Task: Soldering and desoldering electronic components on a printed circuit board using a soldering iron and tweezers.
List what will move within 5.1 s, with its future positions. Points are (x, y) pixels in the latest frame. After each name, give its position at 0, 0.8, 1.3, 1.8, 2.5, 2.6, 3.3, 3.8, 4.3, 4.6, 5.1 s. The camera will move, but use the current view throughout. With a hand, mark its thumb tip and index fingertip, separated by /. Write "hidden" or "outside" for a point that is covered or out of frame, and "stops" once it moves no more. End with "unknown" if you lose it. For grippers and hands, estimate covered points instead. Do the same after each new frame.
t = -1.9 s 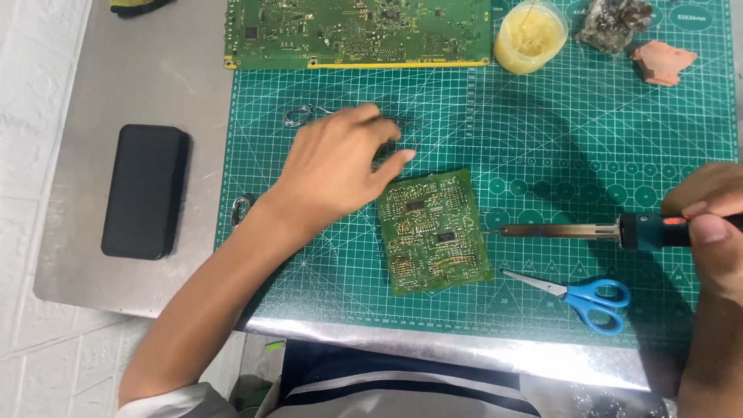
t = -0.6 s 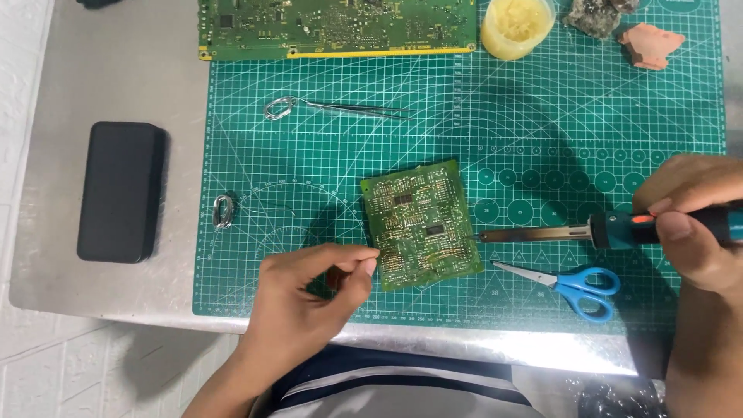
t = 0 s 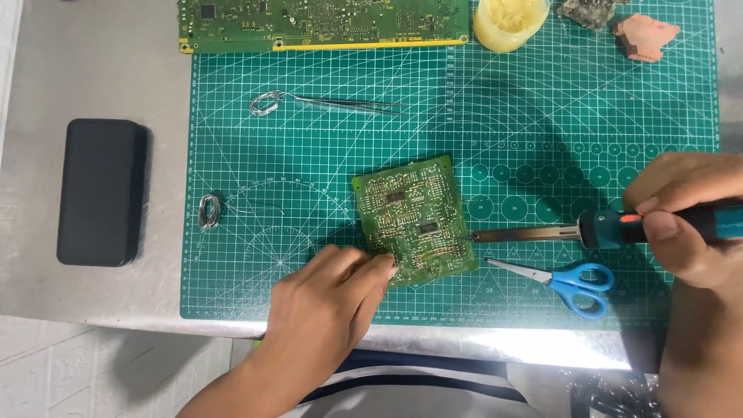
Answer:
small green circuit board: (414, 222) (421, 220) (429, 227) (429, 227) (428, 228) (427, 225) (418, 208) stops
teal and black soldering iron: (602, 229) (608, 228) (625, 222) (653, 229) (620, 217) (619, 217) (602, 219) (583, 219) stops
left hand: (383, 274)/(391, 261) (400, 305)/(413, 311) (339, 280)/(356, 286) (407, 299)/(418, 286) (429, 299)/(439, 308) (436, 292)/(445, 289) (407, 247)/(411, 247) (408, 237)/(410, 239) stops
right hand: (648, 202)/(646, 207) (650, 207)/(647, 207) (661, 192)/(666, 202) (685, 201)/(693, 208) (659, 187)/(661, 192) (657, 186)/(657, 200) (644, 190)/(653, 194) (622, 195)/(630, 199) stops

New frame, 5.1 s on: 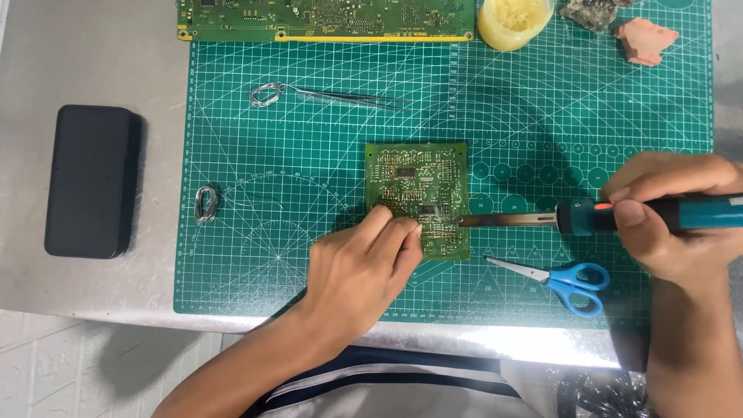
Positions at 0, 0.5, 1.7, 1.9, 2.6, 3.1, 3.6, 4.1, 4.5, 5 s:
teal and black soldering iron: (580, 216) (582, 216) (580, 216) (579, 216) (581, 215) (600, 205) (598, 203) (599, 202) (591, 213) (577, 215)
right hand: (619, 198)/(625, 199) (619, 198)/(621, 206) (617, 198)/(618, 200) (616, 198)/(618, 202) (624, 198)/(620, 199) (655, 185)/(645, 187) (649, 181)/(645, 185) (650, 180)/(645, 185) (636, 188)/(629, 199) (614, 195)/(623, 192)

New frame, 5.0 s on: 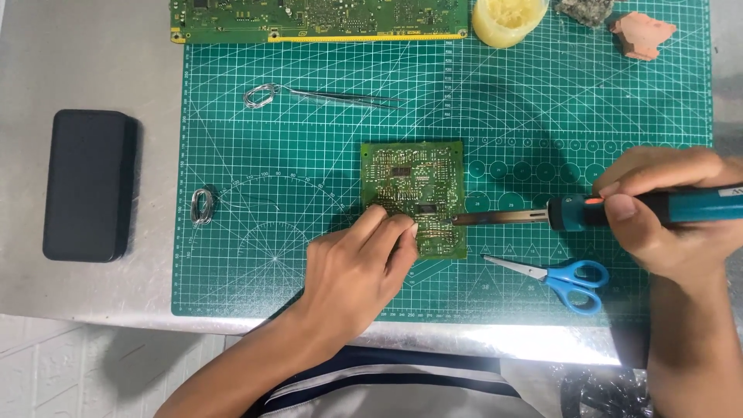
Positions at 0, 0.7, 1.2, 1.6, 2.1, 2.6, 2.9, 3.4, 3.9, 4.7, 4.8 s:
teal and black soldering iron: (572, 212) (574, 213) (578, 214) (588, 213) (583, 214) (574, 212) stops
right hand: (609, 192)/(618, 189) (615, 193)/(619, 192) (620, 190)/(618, 198) (633, 191)/(630, 192) (626, 192)/(620, 199) (612, 190)/(612, 196) (611, 192)/(612, 191) (611, 192)/(610, 196) (617, 191)/(616, 195) (616, 189)/(614, 197) (609, 192)/(612, 193)

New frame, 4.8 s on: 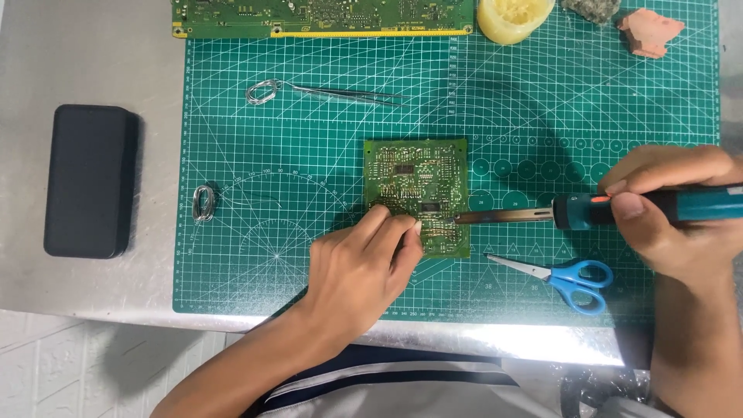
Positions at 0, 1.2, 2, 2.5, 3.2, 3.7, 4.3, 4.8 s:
teal and black soldering iron: (577, 211) (584, 213) (579, 211) (586, 211) outside outside outside outside
left hand: (410, 224)/(410, 234) (411, 225)/(413, 233) (413, 224)/(415, 232) (414, 225)/(413, 235) (419, 230)/(417, 234) (419, 238)/(420, 236) (407, 236)/(409, 234) (409, 236)/(410, 234)
right hand: (615, 190)/(619, 192) (623, 192)/(621, 196) (619, 190)/(626, 186) (626, 189)/(624, 197) outside outside (450, 285)/(444, 146) (444, 276)/(438, 144)

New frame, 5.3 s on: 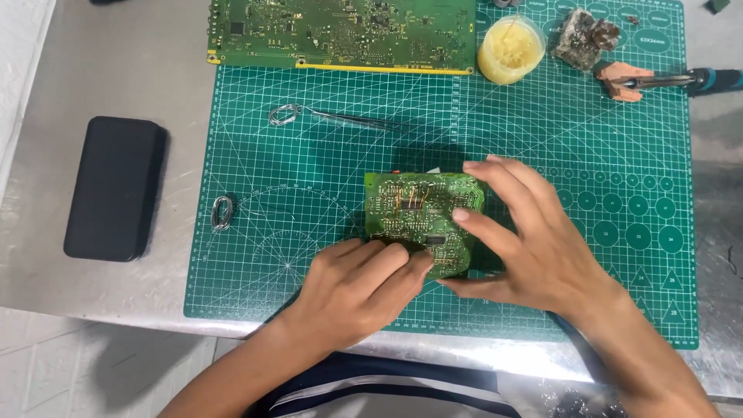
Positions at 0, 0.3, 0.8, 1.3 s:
left hand: (418, 256)/(416, 265) (411, 256)/(418, 261) (406, 258)/(405, 264) (383, 247)/(394, 253)

